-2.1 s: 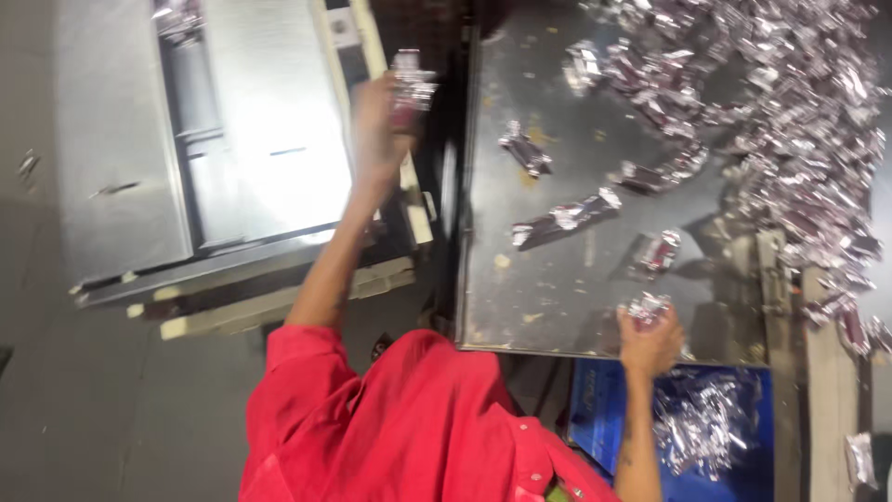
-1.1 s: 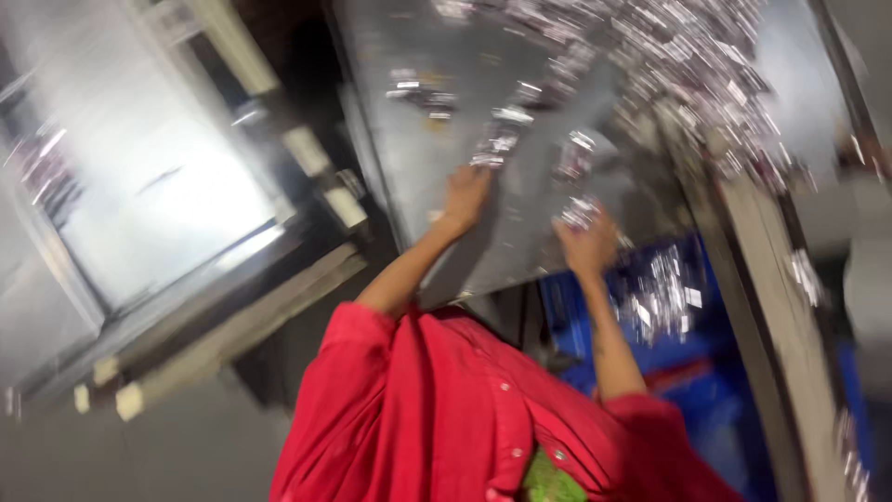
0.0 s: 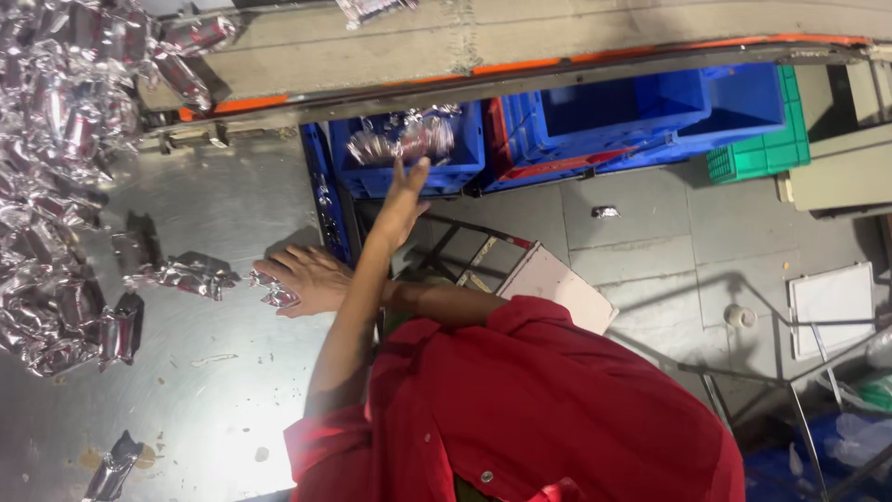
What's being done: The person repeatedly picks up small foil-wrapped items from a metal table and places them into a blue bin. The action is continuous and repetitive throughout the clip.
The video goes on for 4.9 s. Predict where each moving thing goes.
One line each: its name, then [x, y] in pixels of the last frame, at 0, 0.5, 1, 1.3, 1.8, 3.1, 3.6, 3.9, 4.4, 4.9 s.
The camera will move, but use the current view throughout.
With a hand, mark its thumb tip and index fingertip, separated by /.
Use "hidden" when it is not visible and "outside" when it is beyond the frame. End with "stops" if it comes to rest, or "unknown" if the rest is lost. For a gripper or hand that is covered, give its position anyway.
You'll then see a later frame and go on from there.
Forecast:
bunch of foil-wrapped packets: [276, 289] [279, 272] [277, 270] [277, 272] [266, 234] [270, 253] [259, 230] [263, 239] [275, 258] [271, 246]
foil-wrapped packets: [188, 276] [178, 271] [126, 301] [203, 323] outside hidden hidden hidden hidden hidden
bunch of foil-wrapped packets: hidden hidden hidden hidden hidden [112, 392] outside outside outside hidden
bunch of foil-wrapped packets: hidden hidden hidden hidden hidden [202, 360] [202, 360] [202, 360] [204, 350] [176, 385]
left hand: [427, 174]/[412, 168] [226, 273]/[207, 248] [180, 292]/[129, 307] [230, 322]/[182, 313] outside [150, 370]/[91, 383] outside outside [244, 332]/[183, 349] [214, 367]/[159, 367]
right hand: [279, 317]/[252, 261] [285, 293]/[265, 244] [284, 296]/[262, 246] [287, 295]/[263, 246] [268, 253]/[241, 220] [281, 273]/[258, 231] [262, 256]/[241, 211] [270, 264]/[243, 218] [282, 280]/[259, 233] [280, 269]/[257, 223]

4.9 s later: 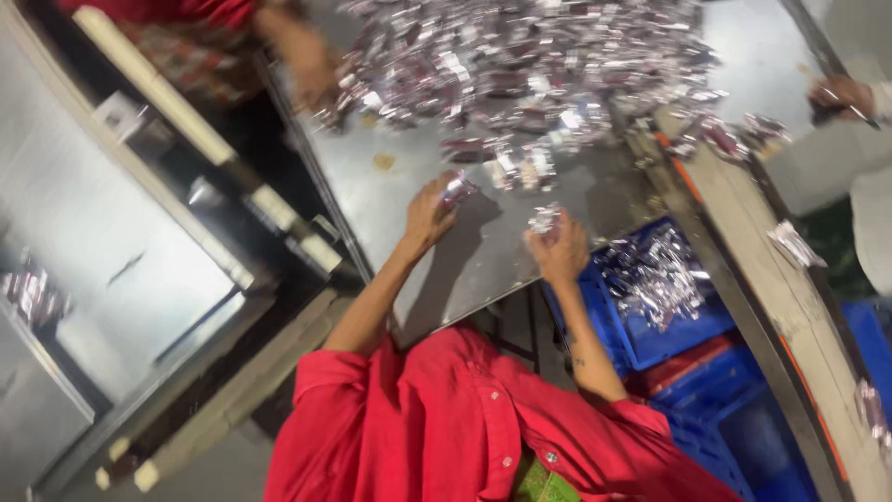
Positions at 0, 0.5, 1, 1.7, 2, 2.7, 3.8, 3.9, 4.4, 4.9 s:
bunch of foil-wrapped packets: [457, 188] [20, 345] [54, 303] hidden hidden hidden hidden hidden hidden hidden
bunch of foil-wrapped packets: hidden hidden [467, 151] [498, 180] [276, 205] [51, 330] hidden hidden hidden hidden
bunch of foil-wrapped packets: hidden hidden hidden hidden hidden hidden [2, 230] outside [13, 270] hidden
left hand: [448, 206]/[447, 170] [104, 279]/[9, 320] [441, 166]/[418, 113] [513, 171]/[494, 157] [272, 208]/[274, 185] [243, 173]/[181, 162] [72, 210]/[19, 183] [41, 247]/outside [317, 131]/[275, 91] [388, 79]/[354, 72]
right hand: [527, 234]/[562, 210] [534, 221]/[571, 197] [527, 234]/[562, 210] [521, 238]/[557, 214] [527, 225]/[561, 203] [525, 228]/[563, 205] [531, 225]/[564, 200] [532, 224]/[566, 199] [524, 236]/[560, 210] [513, 245]/[548, 219]

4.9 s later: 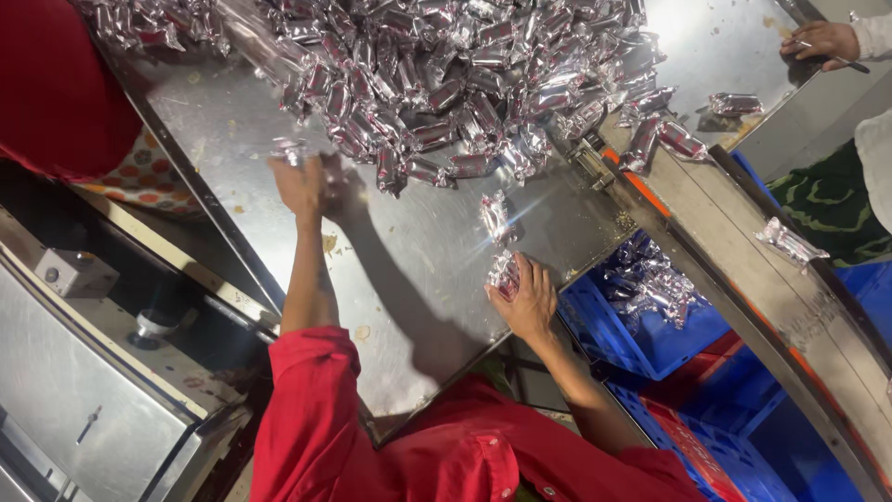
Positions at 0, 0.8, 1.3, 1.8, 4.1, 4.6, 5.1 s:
bunch of foil-wrapped packets: [505, 272] [517, 247] [522, 246] [508, 270] [492, 313] [384, 298] [338, 336]
bunch of foil-wrapped packets: [307, 162] [92, 343] outside [61, 501] hidden hidden hidden
left hand: [320, 149]/[285, 149] [133, 331]/[70, 314] [77, 417]/[19, 473] [460, 262]/[452, 229] [479, 324]/[496, 294] [391, 308]/[381, 282] [354, 338]/[332, 313]
right hand: [489, 288]/[519, 253] [500, 266]/[528, 232] [499, 261]/[535, 224] [489, 287]/[523, 249] outside unknown

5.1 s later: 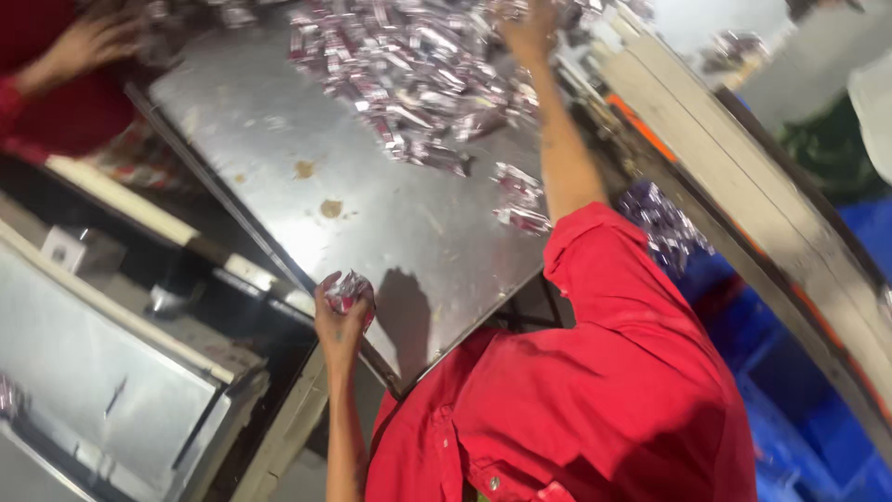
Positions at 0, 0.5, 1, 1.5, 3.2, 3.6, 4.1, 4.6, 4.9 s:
bunch of foil-wrapped packets: [348, 294] [220, 430] [75, 434] [7, 437] hidden hidden hidden hidden hidden
bunch of foil-wrapped packets: [513, 11] [338, 159] [362, 193] [369, 196] [477, 200] [466, 207] [461, 182] [438, 194] [445, 186]
bunch of foil-wrapped packets: hidden hidden [359, 274] [359, 274] [43, 447] [80, 460] [80, 460] hidden hidden
bunch of foil-wrapped packets: hidden hidden hidden hidden [430, 263] [430, 263] [403, 192] [312, 240] [40, 493]
left hand: [364, 296]/[340, 273] [240, 411]/[193, 419] [91, 383]/[1, 452] [282, 256]/[223, 254] [86, 419]/[41, 427] [228, 313]/[170, 306] [412, 211]/[406, 193] [331, 244]/[305, 225] [96, 434]/[40, 471]
right hand: outside [311, 145]/[308, 86] [373, 220]/[370, 167] [366, 226]/[363, 173] [467, 214]/[482, 184] [453, 221]/[469, 190] [451, 207]/[465, 152] [441, 214]/[447, 163] [444, 202]/[448, 149]

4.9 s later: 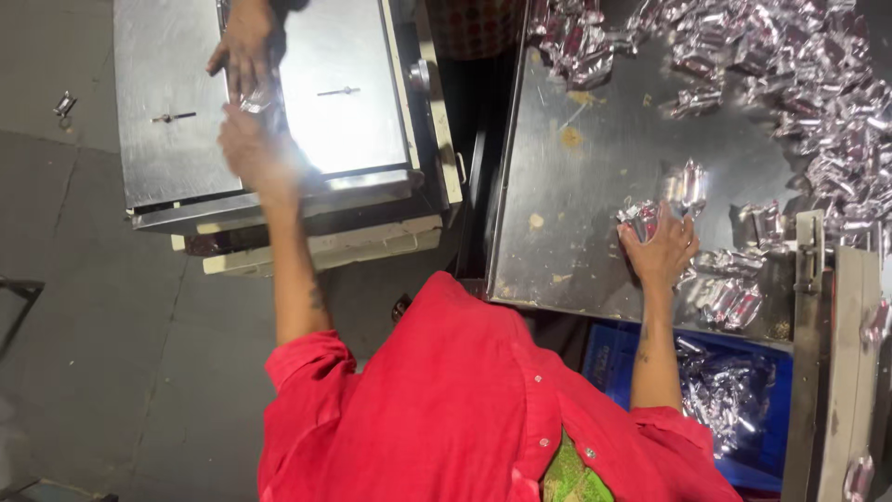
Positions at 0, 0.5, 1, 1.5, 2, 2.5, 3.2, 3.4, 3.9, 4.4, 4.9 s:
bunch of foil-wrapped packets: [638, 219] [634, 213] [611, 241] [258, 101] [268, 126] hidden hidden hidden hidden hidden hidden
bunch of foil-wrapped packets: [254, 109] [267, 160] hidden hidden hidden hidden hidden hidden hidden hidden hidden
bunch of foil-wrapped packets: [725, 300] [725, 300] [725, 300] [725, 300] [747, 306] [648, 276] [534, 214] [323, 145] [263, 149] hidden hidden
bunch of foil-wrapped packets: hidden hidden hidden hidden hidden [733, 300] [701, 279] [707, 276] [689, 281] [623, 265] [557, 240]
bunch of foil-wrapped packets: [686, 185] [686, 185] [686, 185] [686, 185] [686, 185] [686, 185] [686, 185] [686, 185] [686, 185] [696, 204] [640, 183]
left hand: [293, 115]/[244, 97] [451, 136]/[414, 103] [590, 253]/[615, 209] [302, 124]/[235, 108] [480, 164]/[461, 121] [623, 312]/[665, 263] [531, 244]/[524, 187] [354, 152]/[312, 135] [452, 153]/[420, 111] [601, 285]/[637, 247] [553, 262]/[571, 215]
right hand: [620, 228]/[665, 200] [610, 221]/[658, 199] [619, 257]/[655, 228] [646, 282]/[670, 260] [667, 285]/[695, 269] [717, 290]/[769, 287] [677, 271]/[720, 258] [683, 270]/[725, 258] [665, 260]/[710, 250] [692, 212]/[753, 206] [608, 177]/[620, 154]

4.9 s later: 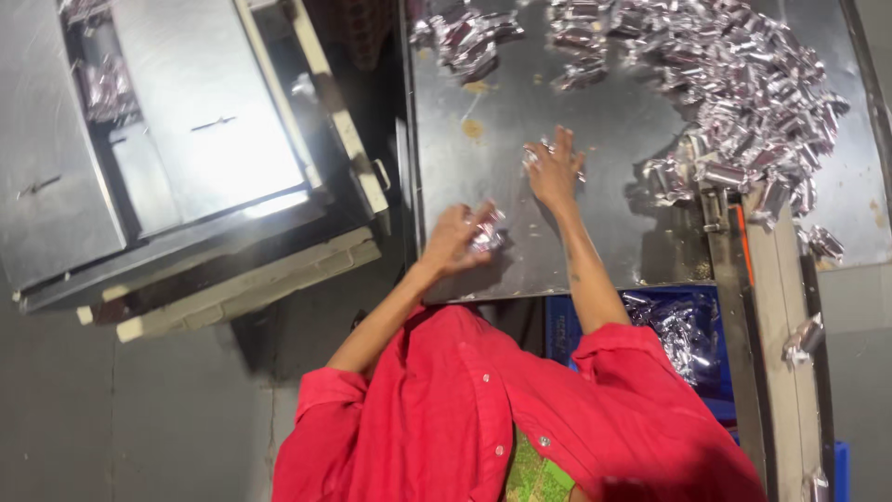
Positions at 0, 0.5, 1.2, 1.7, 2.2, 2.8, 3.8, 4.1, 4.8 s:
bunch of foil-wrapped packets: [485, 230] [91, 209] [170, 197] hidden hidden hidden hidden hidden hidden
bunch of foil-wrapped packets: [552, 159] [603, 222] [524, 223] [533, 251] [346, 205] [136, 215] hidden hidden hidden
bunch of foil-wrapped packets: [669, 179] [669, 179] [669, 179] [665, 170] [561, 186] [557, 199] [505, 249] [466, 240] [125, 185]
bunch of foil-wrapped packets: hidden hidden hidden hidden hidden hidden [770, 119] [663, 86] [542, 163]
left hand: [486, 252]/[493, 203] [151, 201]/[64, 200] [499, 251]/[518, 196] [527, 275]/[545, 228] [369, 215]/[314, 180] [210, 162]/[134, 158] [509, 267]/[516, 218] [482, 258]/[459, 206] [156, 164]/[69, 177]
right hand: [522, 159]/[528, 134] [586, 219]/[614, 202] [513, 233]/[542, 191] [644, 148]/[683, 118] [543, 192]/[578, 161] [533, 205]/[569, 176] [747, 91]/[806, 89] [649, 55]/[691, 43] [526, 167]/[545, 139]

